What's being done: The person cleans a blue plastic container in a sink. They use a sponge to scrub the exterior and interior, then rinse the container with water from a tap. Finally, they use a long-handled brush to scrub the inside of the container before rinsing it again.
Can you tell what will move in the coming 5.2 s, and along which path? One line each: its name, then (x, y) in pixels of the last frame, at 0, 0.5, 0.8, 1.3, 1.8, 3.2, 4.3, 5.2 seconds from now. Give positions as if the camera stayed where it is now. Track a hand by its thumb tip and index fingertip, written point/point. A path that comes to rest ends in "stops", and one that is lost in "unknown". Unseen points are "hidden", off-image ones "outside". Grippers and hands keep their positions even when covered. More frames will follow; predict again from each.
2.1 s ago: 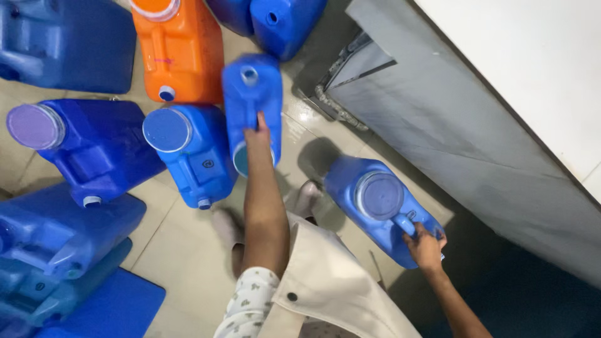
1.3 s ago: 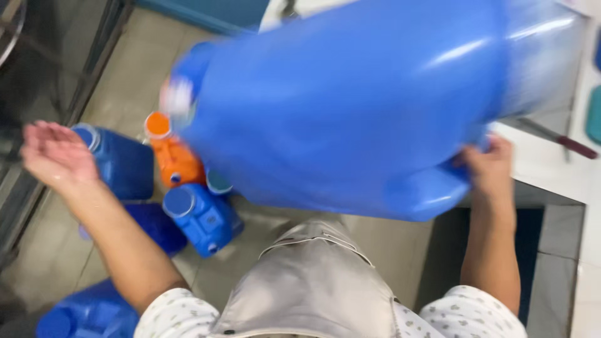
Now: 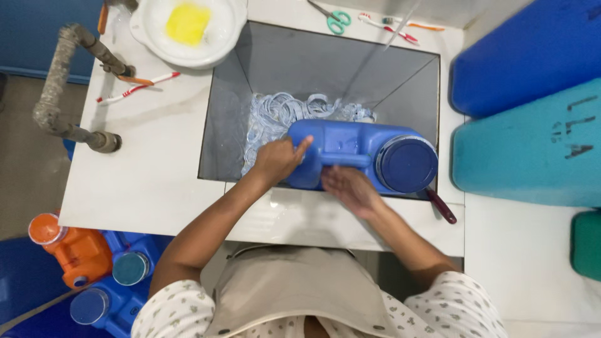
blue plastic water container: (352, 155) (359, 152) (349, 151) (358, 170) (363, 184) (363, 172) stops
large dark blue lid: (408, 164) (438, 162) (431, 161) (422, 182) (428, 191) (426, 185) (426, 185) (311, 166)
small blue cap: (318, 152) (320, 149) (311, 151) (315, 166) (324, 157) hidden (175, 130) (176, 130)
green-handled scissors: (332, 19) (325, 10) (321, 15) (341, 97) (346, 156) (270, 172) (456, 151) (308, 148)
white-blue plastic seal ring: (380, 164) (386, 172) (390, 177) (396, 185) (404, 187) (403, 184) (403, 184) (287, 154)
left hand: (305, 152)/(301, 139) (321, 168)/(318, 139) (317, 157)/(301, 152) (323, 170)/(303, 173) (328, 185)/(331, 169) (276, 162)/(271, 134) (177, 129)/(160, 123) (295, 174)/(283, 155)
right hand: (338, 163)/(326, 163) (334, 16)/(334, 15) (330, 32)/(331, 26) (343, 110)/(355, 104) (337, 151)/(340, 156) (281, 165)/(284, 156) (443, 149)/(453, 157) (300, 144)/(301, 137)

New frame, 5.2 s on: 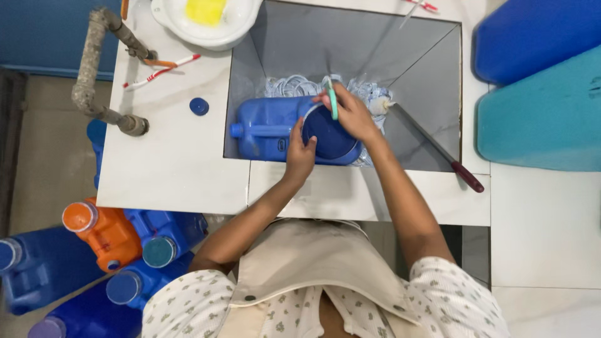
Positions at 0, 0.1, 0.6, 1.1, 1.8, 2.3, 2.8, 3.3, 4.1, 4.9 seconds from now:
blue plastic water container: (286, 130) (286, 132) (302, 120) stops
large dark blue lid: (331, 131) (329, 136) (295, 119) (295, 110) (287, 118) (275, 124) (247, 48) (229, 38) (271, 50) (313, 61)
green-handled scissors: (332, 94) (317, 101) (337, 69) (306, 131) (312, 96) (278, 111) (339, 1) outside outside outside
yellow and green sponge: (205, 10) (205, 10) (205, 10) (205, 10) (205, 10) (205, 10) (205, 10) (205, 10) outside (287, 47)
white-blue plastic seal ring: (306, 120) (303, 130) (279, 95) (280, 86) (289, 100) (273, 95) (334, 63) (334, 63) hidden hidden
left hand: (315, 138)/(303, 119) (318, 153)/(310, 142) (283, 115)/(278, 103) (288, 103)/(284, 86) (290, 113)/(279, 91) (283, 113)/(277, 90) (241, 75)/(224, 67) (208, 40)/(207, 30) (256, 47)/(271, 42) (248, 41)/(297, 43)
right hand: (321, 100)/(321, 95) (305, 101)/(304, 105) (320, 83)/(321, 82) (315, 132)/(309, 156) (302, 109)/(302, 119) (294, 108)/(289, 94) (349, 17)/(352, 9) outside (267, 3)/outside (288, 40)/(285, 31)

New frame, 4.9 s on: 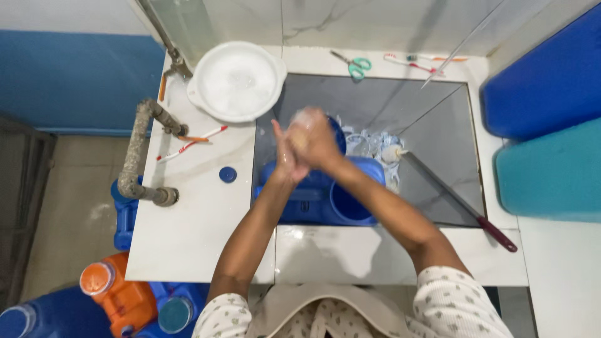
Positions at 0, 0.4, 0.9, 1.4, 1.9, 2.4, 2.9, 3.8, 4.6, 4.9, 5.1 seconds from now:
blue plastic water container: (321, 194) (321, 194) (321, 194) (321, 194) (321, 194) (322, 176) (349, 173) (340, 152) (315, 154) (316, 157) (314, 150)
large dark blue lid: (327, 138) (314, 131) (303, 137) (311, 148) (245, 136) (204, 167) stops
yellow and green sponge: (302, 127) (294, 149) (309, 104) (290, 94) (273, 85) (260, 78) (375, 126) (342, 127) (348, 166) (340, 121) (346, 170)
left hand: (268, 123)/(311, 119) (282, 122)/(312, 125) (275, 120)/(300, 119) (246, 132)/(293, 125) (253, 147)/(250, 136) (298, 186)/(287, 157) (349, 178)/(336, 168) (320, 138)/(307, 150) (276, 145)/(267, 157) (276, 145)/(268, 159) (273, 139)/(266, 153)
right hand: (303, 120)/(300, 113) (298, 141)/(300, 139) (304, 112)/(307, 99) (275, 131)/(277, 131) (253, 114)/(256, 110) (264, 87)/(264, 75) (368, 127)/(379, 125) (339, 138)/(342, 124) (341, 170)/(341, 162) (340, 122)/(339, 119) (340, 182)/(339, 165)

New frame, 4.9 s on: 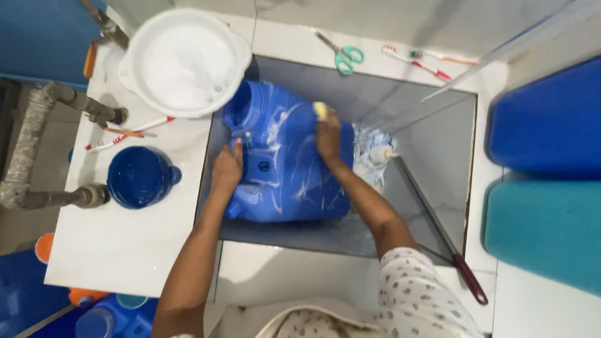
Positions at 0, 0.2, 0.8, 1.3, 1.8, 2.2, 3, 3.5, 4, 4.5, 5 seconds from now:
blue plastic water container: (286, 155) (286, 147) (289, 144) (287, 151) (303, 177) (313, 165) (305, 178) (299, 151) (300, 155) (312, 164) (337, 184)
yellow and green sponge: (321, 113) (318, 178) (293, 159) (274, 145) (337, 124) (322, 103) (340, 104) (348, 160) (347, 154) (326, 192) (417, 138)
left hand: (239, 139)/(230, 150) (236, 131)/(228, 143) (239, 130)/(230, 142) (236, 136)/(229, 147) (284, 158)/(277, 163) (290, 136)/(277, 121) (294, 162)/(283, 142) (262, 116)/(255, 117) (270, 118)/(261, 115) (308, 127)/(290, 107) (354, 174)/(327, 154)
right hand: (321, 116)/(321, 110) (308, 192)/(311, 172) (285, 183)/(291, 162) (267, 170)/(273, 146) (351, 120)/(344, 121) (311, 124)/(325, 102) (341, 102)/(335, 95) (335, 164)/(340, 153) (336, 157)/(346, 146) (320, 203)/(325, 179) (427, 143)/(418, 125)

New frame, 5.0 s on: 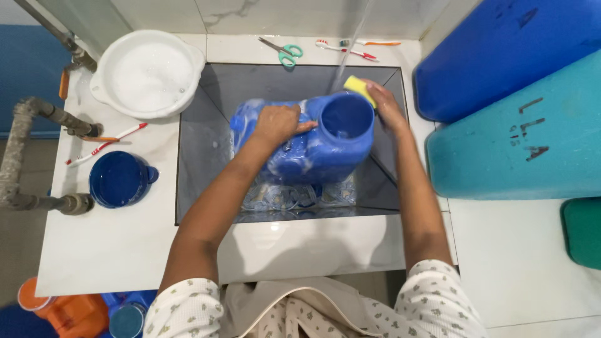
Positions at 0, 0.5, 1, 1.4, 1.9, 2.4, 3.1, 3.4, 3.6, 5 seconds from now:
blue plastic water container: (305, 141) (302, 135) (316, 136) (303, 129) (303, 117) (306, 127) (295, 132) (305, 132) (309, 129) (301, 126)
yellow and green sponge: (360, 90) (348, 90) (333, 96) (333, 80) (333, 54) (345, 52) (342, 53) (331, 60) (334, 67) (144, 73)
left hand: (316, 125)/(291, 117) (302, 131)/(294, 121) (318, 135)/(316, 125) (295, 118)/(297, 108) (294, 116)/(291, 105) (296, 117)/(293, 108) (285, 126)/(275, 116) (299, 121)/(291, 111) (300, 110)/(297, 105) (294, 109)/(289, 104)
right hand: (367, 89)/(358, 82) (343, 97)/(359, 86) (311, 73)/(315, 85) (310, 103)/(331, 106) (339, 55)/(335, 41) (355, 46)/(344, 45) (342, 45)/(337, 44) (342, 61)/(319, 43) (348, 65)/(327, 64) (343, 47)/(335, 54)

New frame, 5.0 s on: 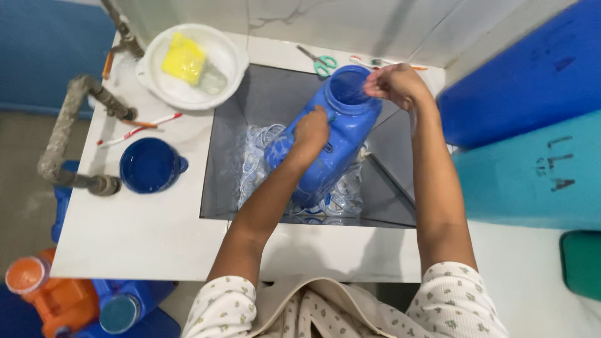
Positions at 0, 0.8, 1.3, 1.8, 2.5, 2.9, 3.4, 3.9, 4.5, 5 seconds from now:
blue plastic water container: (324, 136) (332, 138) (348, 135) (348, 140) (325, 141) (312, 153) (266, 170) (260, 147) (230, 166) (139, 193)
green-handled scissors: (318, 61) (318, 61) (318, 61) (318, 61) (318, 61) (318, 61) (318, 61) (318, 61) (324, 59) (313, 72)
left hand: (320, 120)/(316, 114) (328, 125)/(326, 119) (355, 107)/(356, 98) (374, 120)/(377, 107) (323, 125)/(317, 116) (301, 151)/(296, 142) (248, 179)/(237, 175) (230, 142)/(213, 152) (152, 138)/(130, 156) (18, 157)/(4, 163)
right hand: (380, 68)/(370, 74) (386, 60)/(376, 64) (388, 67)/(375, 66) (382, 71)/(372, 70) (375, 80)/(366, 86) (372, 78)/(365, 81) (335, 129)/(332, 130) (322, 129)/(322, 131) (310, 81)/(310, 77) (292, 88)/(294, 82)

